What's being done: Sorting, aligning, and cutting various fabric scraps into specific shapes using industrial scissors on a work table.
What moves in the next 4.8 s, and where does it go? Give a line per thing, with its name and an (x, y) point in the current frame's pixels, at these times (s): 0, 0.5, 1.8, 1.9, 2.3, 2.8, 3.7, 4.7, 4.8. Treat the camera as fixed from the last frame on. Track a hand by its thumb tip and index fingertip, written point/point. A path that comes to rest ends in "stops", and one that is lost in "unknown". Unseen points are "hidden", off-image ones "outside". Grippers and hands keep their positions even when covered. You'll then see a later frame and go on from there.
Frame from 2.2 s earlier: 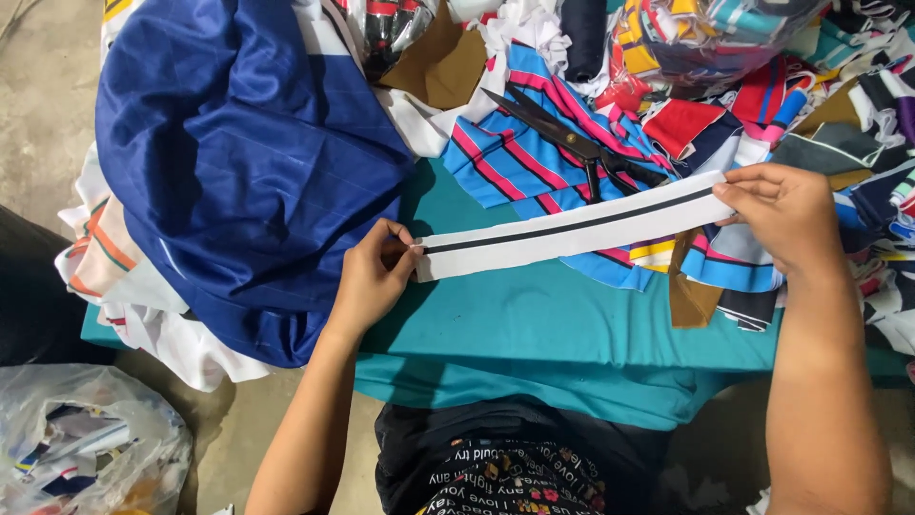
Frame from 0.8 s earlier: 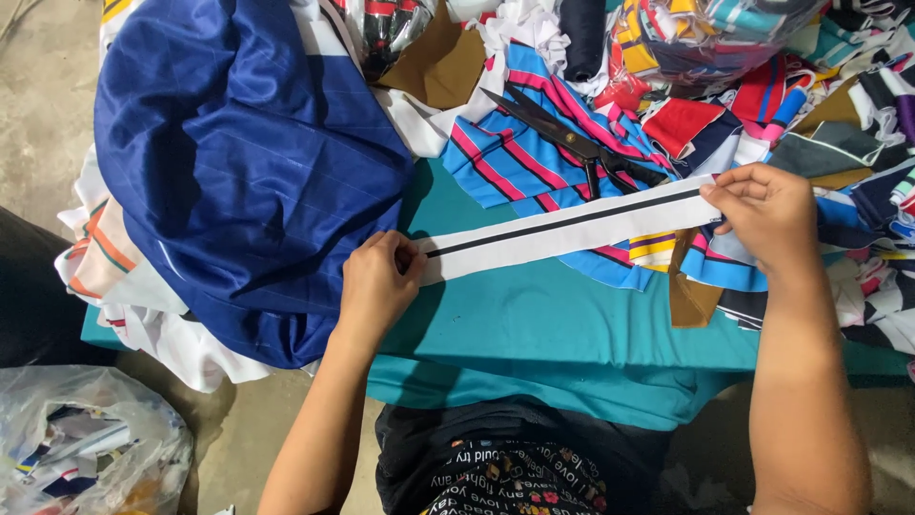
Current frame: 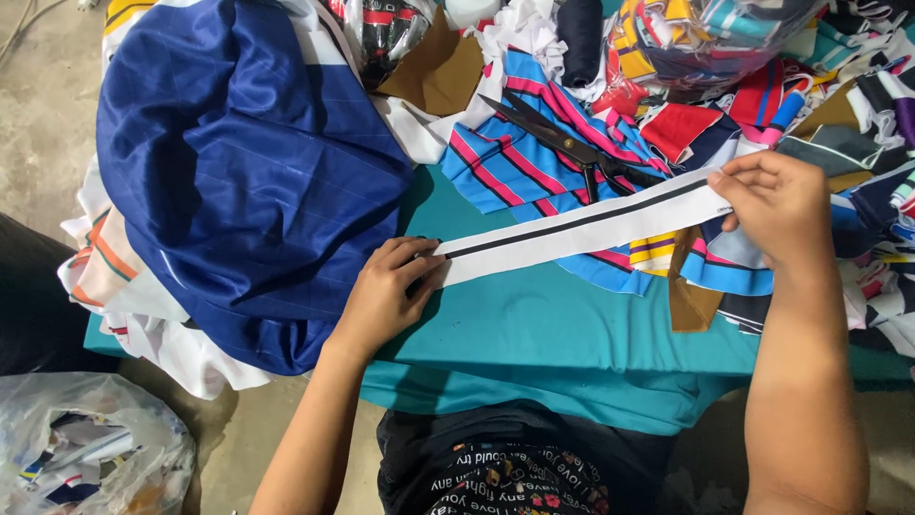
white fabric strip with black stripe: (579, 229) (482, 256) (488, 255) (490, 255) (495, 253) (483, 260) (493, 256) (514, 243) (514, 242)
left hand: (441, 274)/(445, 260) (425, 270)/(434, 255) (432, 270)/(425, 246) (430, 268)/(426, 252) (429, 262)/(424, 256) (426, 274)/(425, 257) (428, 262)/(438, 250) (455, 279)/(459, 263) (457, 274)/(463, 249)
right hand: (711, 176)/(721, 177) (519, 233)/(520, 218) (541, 237)/(557, 226) (541, 239)/(550, 231) (546, 236)/(544, 215) (537, 233)/(549, 228) (557, 236)/(540, 228) (562, 212)/(563, 200) (566, 208)/(563, 196)

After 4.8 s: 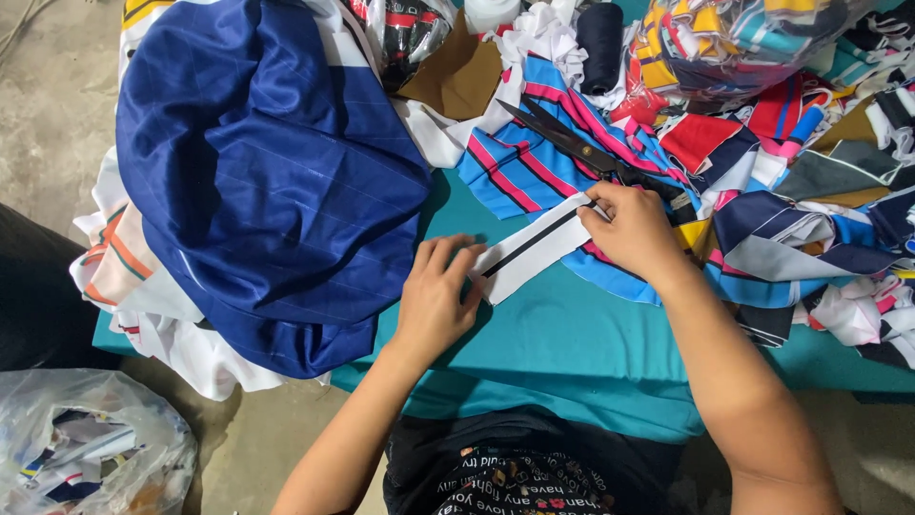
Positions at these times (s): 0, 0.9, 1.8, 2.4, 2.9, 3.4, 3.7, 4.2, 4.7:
white fabric strip with black stripe: (533, 248) (499, 254) (505, 270) (513, 262) (537, 198) (528, 204) (535, 205) (535, 202) (526, 199)
left hand: (476, 278)/(483, 254) (483, 291)/(481, 292) (490, 283)/(477, 288) (520, 283)/(514, 243) (530, 203)/(530, 201) (518, 216)/(533, 184) (522, 215)/(540, 181) (527, 213)/(528, 208) (521, 205)/(533, 202)
right hand: (585, 215)/(582, 203) (493, 278)/(493, 271) (520, 248)/(522, 239) (525, 245)/(516, 234) (572, 190)/(571, 185) (550, 218)/(546, 190) (553, 210)/(551, 200) (558, 202)/(575, 169) (528, 218)/(541, 210)

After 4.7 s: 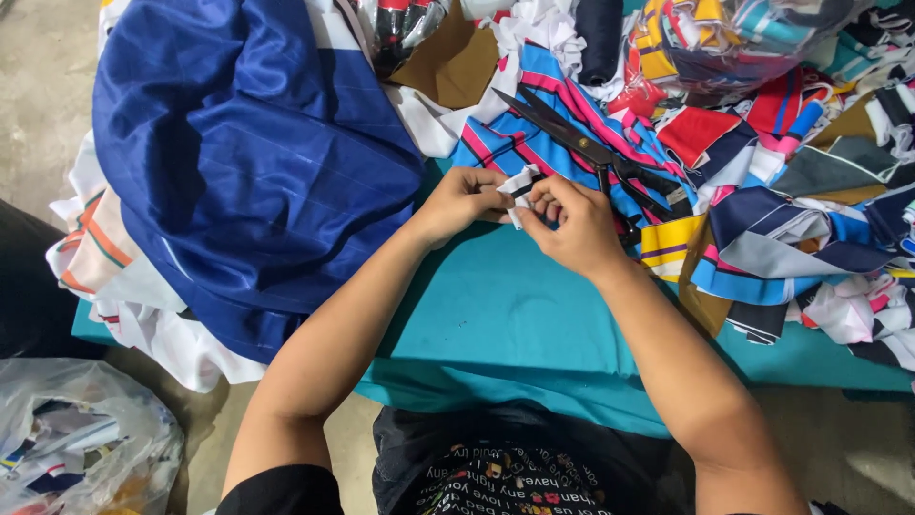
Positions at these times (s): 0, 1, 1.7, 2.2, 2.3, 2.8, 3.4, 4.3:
white fabric strip with black stripe: (518, 190) (539, 215) (531, 188) (537, 208) (535, 209) (526, 194) stops
left hand: (513, 196)/(525, 193) (519, 211)/(544, 202) (513, 189)/(523, 186) (519, 206)/(523, 196) (519, 213)/(524, 204) (513, 195)/(521, 185) (512, 184)/(510, 176) (515, 186)/(526, 177)
right hand: (520, 209)/(532, 202) (544, 216)/(528, 183) (540, 189)/(544, 176) (532, 201)/(536, 193) (534, 201)/(537, 192) (528, 194)/(527, 184) (538, 194)/(517, 175) (536, 200)/(529, 179)

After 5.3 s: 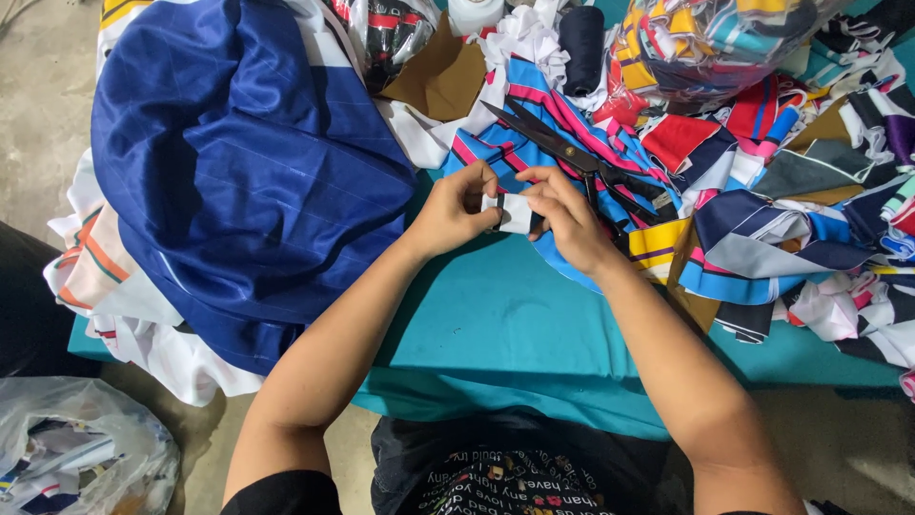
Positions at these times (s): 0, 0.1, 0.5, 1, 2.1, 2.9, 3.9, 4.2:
white fabric strip with black stripe: (509, 213) (510, 214) (520, 198) (588, 147) (542, 171) (550, 169) hidden hidden
left hand: (500, 213)/(497, 198) (504, 215)/(496, 199) (498, 190)/(509, 190) (581, 149)/(585, 139) (547, 140)/(530, 179) (553, 156)/(535, 182) (558, 177)/(532, 194) (601, 256)/(571, 246)
right hand: (532, 198)/(517, 181) (520, 214)/(516, 192) (523, 202)/(521, 194) (596, 156)/(585, 148) (548, 172)/(537, 175) (557, 179)/(550, 169) (650, 240)/(657, 198) (587, 210)/(610, 172)

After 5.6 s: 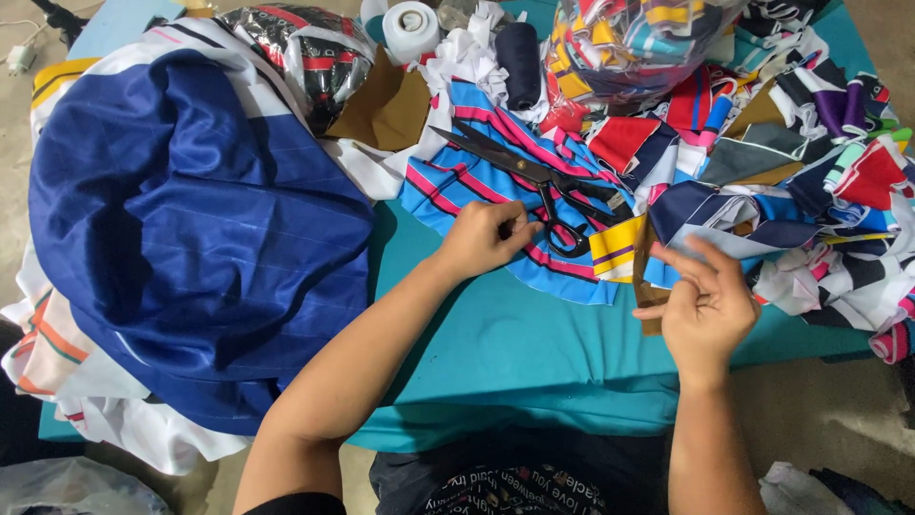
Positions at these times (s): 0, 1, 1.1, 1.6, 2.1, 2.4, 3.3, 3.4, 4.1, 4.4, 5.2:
blue fabric with pink stripes: (508, 189) (508, 189) (508, 189) (508, 189) (508, 189) (508, 189) (508, 189) (508, 189) (572, 182) (562, 193) (558, 204)
red and navy fabric scrap: (632, 149) (632, 149) (632, 149) (619, 144) (697, 215) (682, 222) (718, 265) (791, 258) hidden hidden (826, 174)
navy and grey fabric scrap: (718, 225) (718, 225) (718, 225) (718, 225) (718, 235) (674, 233) (705, 253) (802, 211) hidden hidden (767, 200)
left hand: (539, 229)/(514, 240) (653, 215)/(648, 184) (673, 223)/(696, 175) (643, 158)/(632, 146) (679, 246)/(687, 229) (682, 182)/(670, 163) (653, 219)/(658, 201) (627, 212)/(626, 179) (677, 221)/(689, 208) (658, 231)/(661, 197) (519, 219)/(506, 213)
right hand: (687, 276)/(687, 239) (680, 253)/(708, 243) (676, 251)/(703, 239) (675, 251)/(686, 249) (675, 260)/(726, 232) (679, 260)/(690, 239) (704, 251)/(728, 234) (776, 227)/(813, 213) (681, 233)/(707, 164) (687, 220)/(708, 195) (621, 240)/(611, 232)

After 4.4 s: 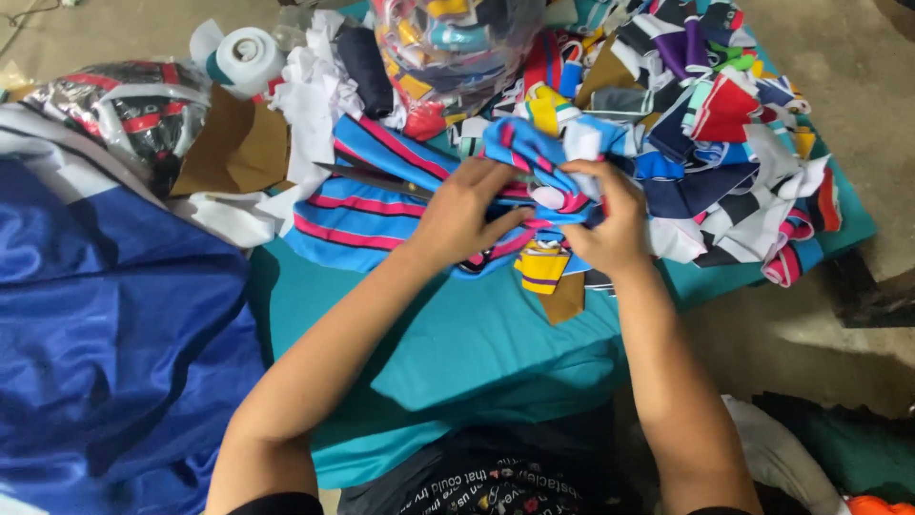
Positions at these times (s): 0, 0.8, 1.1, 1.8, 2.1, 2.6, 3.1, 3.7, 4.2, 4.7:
large black scissors: (407, 187) (407, 187) (407, 187) (406, 209) (393, 220) (356, 271) (266, 321) (429, 206) (406, 157) (410, 166)
blue fabric with pink stripes: (436, 193) (445, 202) (475, 190) (475, 190) (475, 190) (475, 190) (475, 190) (442, 185) (413, 179) (396, 179)
left hand: (530, 213)/(523, 179) (394, 233)/(377, 231) (415, 176)/(396, 150) (342, 236)/(327, 207) (340, 233)/(319, 208) (352, 240)/(362, 228) (334, 229)/(347, 267) (258, 194)/(258, 158) (304, 208)/(313, 188) (383, 251)/(362, 250)
right hand: (552, 197)/(559, 170) (478, 238)/(463, 234) (447, 241)/(450, 208) (458, 223)/(457, 177) (454, 228)/(431, 208) (427, 285)/(424, 228) (362, 374)/(329, 331) (493, 297)/(492, 246) (458, 233)/(475, 166) (449, 226)/(461, 177)

